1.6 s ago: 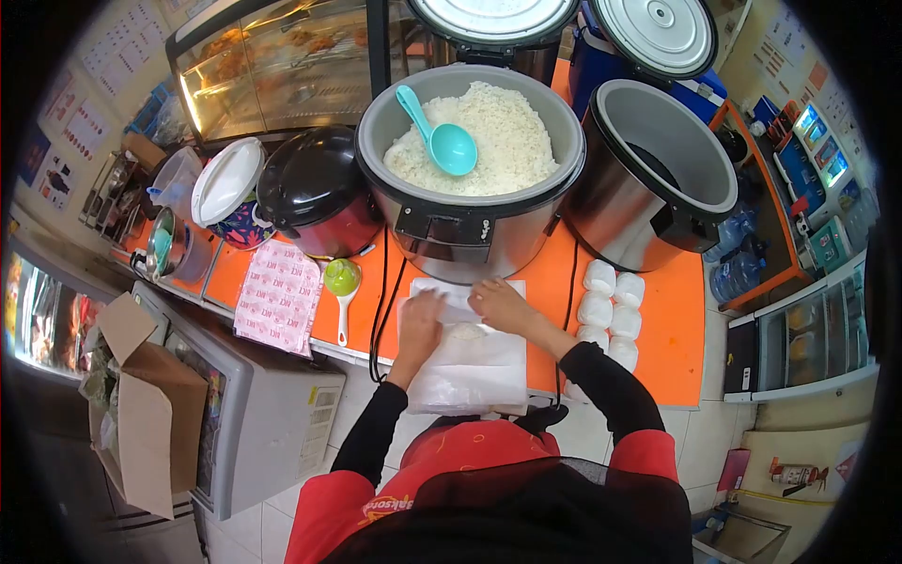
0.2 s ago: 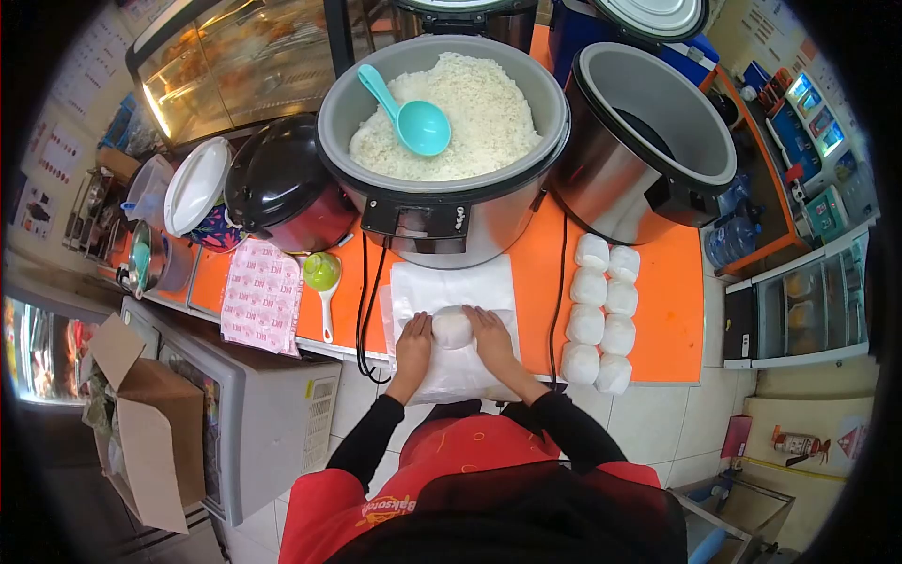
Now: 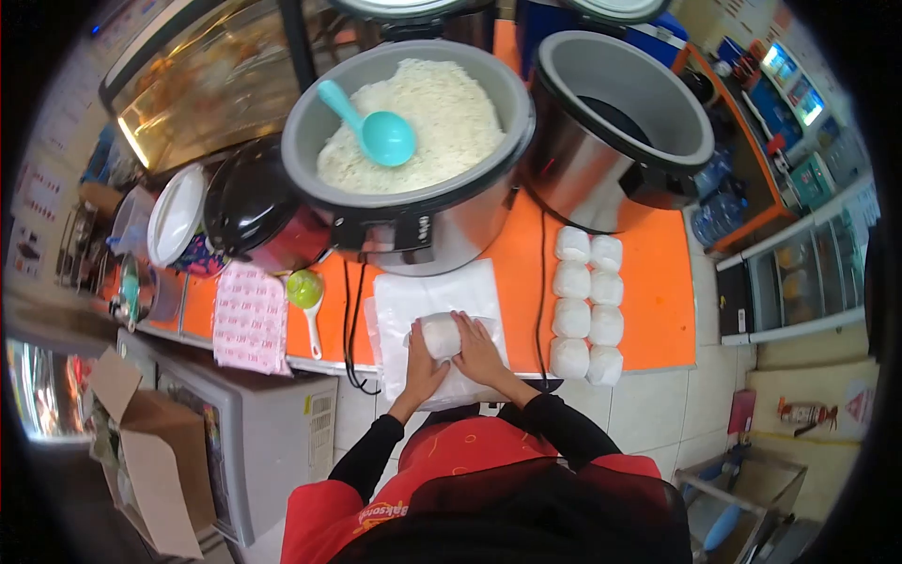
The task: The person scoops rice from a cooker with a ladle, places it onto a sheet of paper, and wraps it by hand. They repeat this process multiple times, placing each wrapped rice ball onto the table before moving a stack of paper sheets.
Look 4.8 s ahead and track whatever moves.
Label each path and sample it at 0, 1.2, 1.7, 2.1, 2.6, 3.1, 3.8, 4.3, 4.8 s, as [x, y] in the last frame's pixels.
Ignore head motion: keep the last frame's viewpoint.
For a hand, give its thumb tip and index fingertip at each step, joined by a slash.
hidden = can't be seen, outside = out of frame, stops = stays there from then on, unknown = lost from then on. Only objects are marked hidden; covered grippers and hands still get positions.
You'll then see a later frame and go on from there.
turquoise rice ladle: [375, 130] [375, 130] [375, 132] [378, 122] [380, 184] [394, 128] [403, 184] [399, 158] [393, 173]
white paper wrapper with rice: [440, 336] [542, 235] stops
left hand: [441, 353]/[419, 322] [544, 239]/[519, 224] [392, 249]/[396, 237] [355, 243]/[379, 225] [354, 240]/[373, 230] [363, 246]/[375, 241] stops
right hand: [457, 352]/[459, 316] [568, 280]/[558, 266] [351, 116]/[344, 119] [381, 107]/[396, 103] [372, 155]/[402, 164] [399, 115]/[422, 121] [386, 147]/[433, 160] [381, 132]/[421, 153] [378, 142]/[415, 153]

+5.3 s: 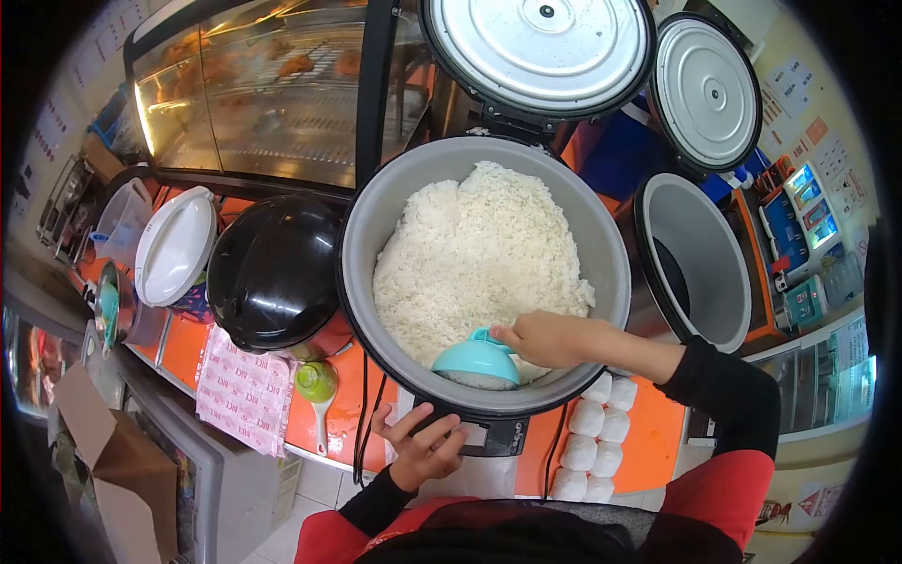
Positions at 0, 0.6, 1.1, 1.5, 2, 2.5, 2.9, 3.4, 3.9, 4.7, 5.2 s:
turquoise rice ladle: [482, 357] [546, 368] [459, 443] [563, 341] [438, 297] stops
white paper wrapper with rice: [479, 475] [479, 475] [479, 475] [479, 475] [460, 464] [460, 446] [454, 445] [458, 441] [460, 461] [461, 461] [456, 448]
left hand: [449, 435]/[462, 438] [445, 445]/[432, 437] [440, 494]/[416, 463] [433, 501]/[437, 487] [435, 498]/[436, 487] [416, 448]/[409, 447] [418, 458]/[415, 455] [422, 431]/[422, 423] [431, 469]/[431, 455] [431, 486]/[436, 479] [433, 451]/[446, 428]
right hand: [491, 328]/[530, 352] [568, 410]/[587, 447] [470, 470]/[469, 449] [598, 462]/[621, 420] [493, 497]/[493, 487] [503, 449]/[504, 444] [473, 461]/[483, 436] [486, 434]/[470, 415] [479, 435]/[473, 433] [494, 479]/[495, 473] [485, 443]/[477, 427]

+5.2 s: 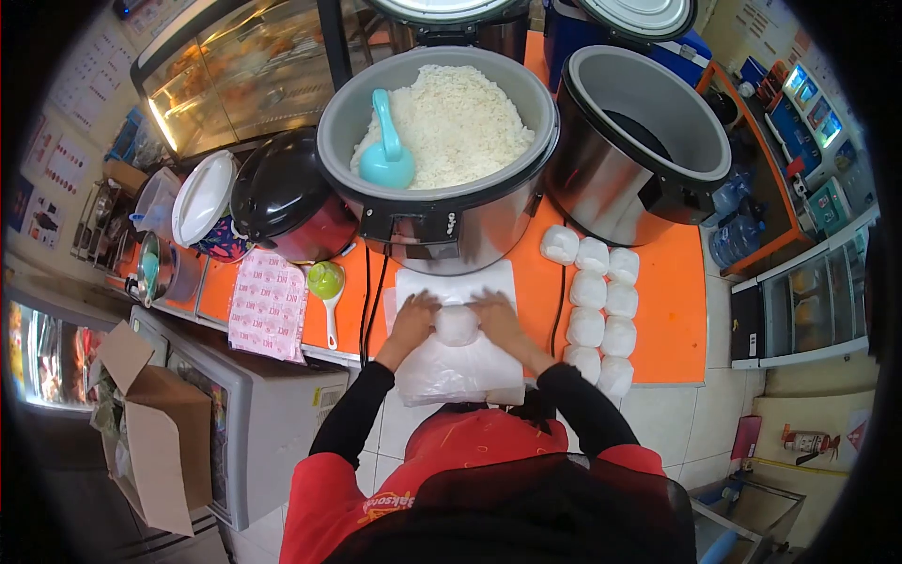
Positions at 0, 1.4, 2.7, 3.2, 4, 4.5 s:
turquoise rice ladle: [386, 152] [386, 152] [428, 129] [483, 175] [429, 187] [444, 209]
white paper wrapper with rice: [455, 326] [555, 277] stops
left hand: [432, 327]/[440, 301] [563, 284]/[541, 258] [399, 242]/[412, 231] [410, 244]/[417, 235] stops
right hand: [482, 317]/[470, 299] [589, 222]/[586, 208] [403, 110]/[430, 109] [449, 149]/[497, 151] [402, 142]/[447, 158] [416, 164]/[456, 190]

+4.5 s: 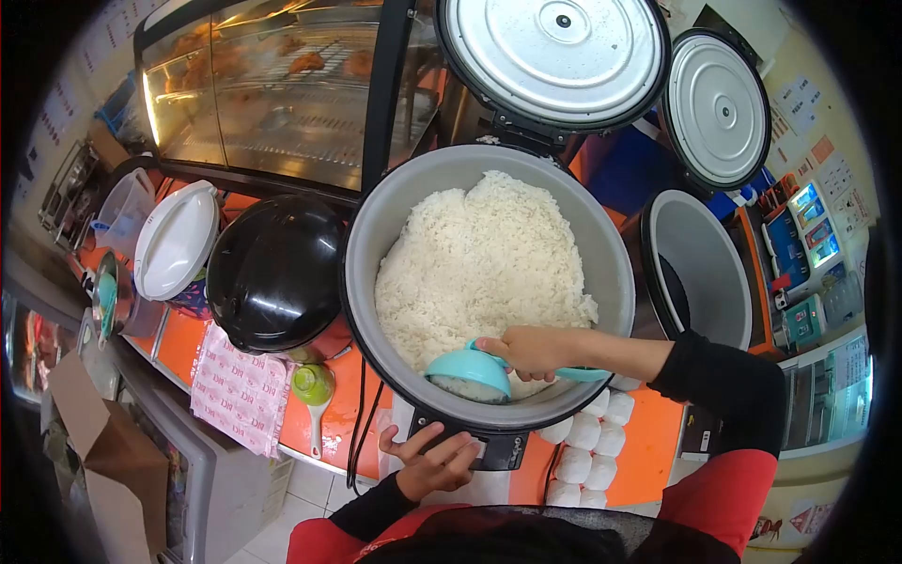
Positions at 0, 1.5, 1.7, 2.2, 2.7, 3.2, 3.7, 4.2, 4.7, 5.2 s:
turquoise rice ladle: [479, 369] [577, 388] [494, 313] [499, 339] stops
white paper wrapper with rice: [476, 488] [476, 488] [476, 488] [457, 470] [455, 461] [451, 454] [444, 441] [457, 465] [454, 461] [453, 458]
left hand: [464, 454]/[472, 453] [424, 509]/[429, 501] [426, 498]/[426, 496] [415, 515]/[424, 499] [402, 473]/[392, 472] [404, 465]/[391, 457] [407, 435]/[408, 427] [451, 494]/[459, 474] [420, 481]/[428, 470] [433, 461]/[433, 435]
right hand: [476, 343]/[511, 377] [588, 486]/[619, 452] [608, 501]/[663, 503] [506, 502]/[503, 498] [496, 468]/[501, 457] [468, 468]/[482, 442] [470, 425]/[463, 415] [489, 463]/[482, 459] [490, 483]/[489, 478] [485, 463]/[484, 447]

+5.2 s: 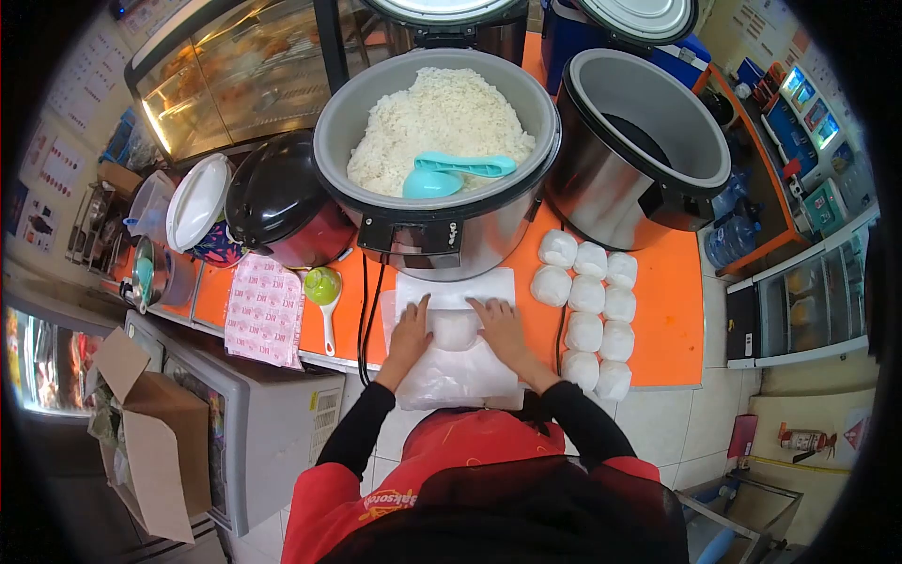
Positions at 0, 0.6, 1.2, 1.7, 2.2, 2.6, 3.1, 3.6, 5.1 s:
turquoise rice ladle: [445, 175] [445, 175] [445, 175] [445, 175] [407, 144] [373, 127] [436, 185] [416, 137] [434, 180]
white paper wrapper with rice: [454, 330] [457, 330] [535, 321] [546, 319] stops
left hand: [432, 332]/[426, 302] [471, 349]/[442, 313] [544, 321]/[535, 319] [550, 330]/[532, 310] [378, 231]/[387, 215] [387, 238]/[387, 238] [383, 246]/[392, 242] stops
right hand: [482, 326]/[475, 306] [471, 355]/[482, 315] [542, 363]/[564, 334] [537, 351]/[537, 342] [423, 138]/[431, 127] [369, 113]/[392, 114] [432, 159]/[469, 168] [428, 120]/[453, 127] [430, 151]/[470, 164]

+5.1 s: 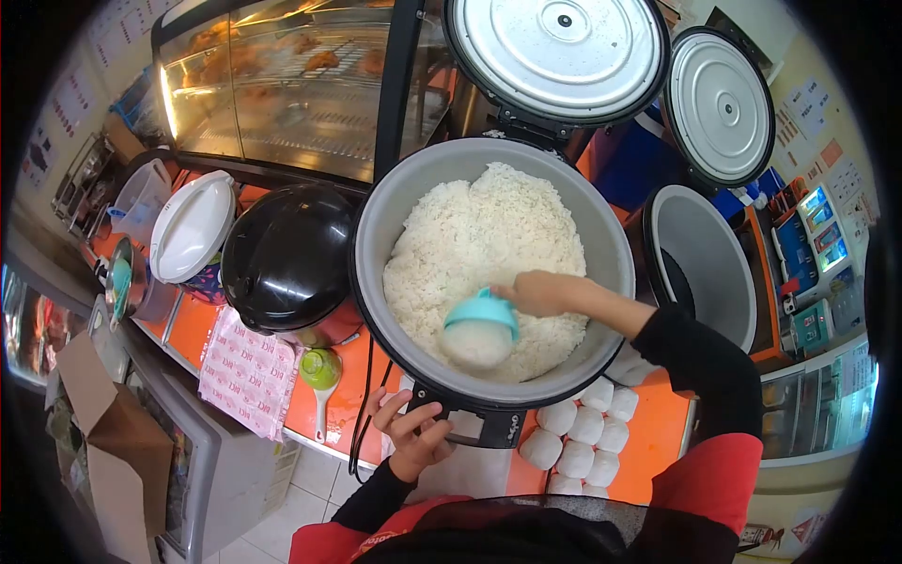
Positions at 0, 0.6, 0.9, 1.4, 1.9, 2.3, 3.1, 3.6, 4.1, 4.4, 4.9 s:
turquoise rice ladle: [483, 316] [488, 350] [481, 348] [507, 300] [564, 275] [496, 257] [487, 344] [477, 265] [500, 351] [485, 349] [545, 435]
left hand: [430, 419]/[449, 428] [433, 421]/[450, 430] [452, 423]/[447, 432] [436, 417]/[449, 421] [446, 421]/[457, 422] [436, 418]/[449, 419] [433, 421]/[451, 428] [435, 420]/[449, 433] [439, 420]/[449, 430] [440, 424]/[449, 430] [433, 437]/[434, 437]
right hand: [491, 288]/[526, 306] [499, 321]/[544, 351] [490, 321]/[534, 352] [515, 300]/[539, 329] [592, 263]/[573, 299] [502, 241]/[523, 247] [492, 318]/[525, 340] [487, 245]/[518, 260] [511, 322]/[544, 339] [492, 324]/[524, 351] [556, 437]/[569, 472]

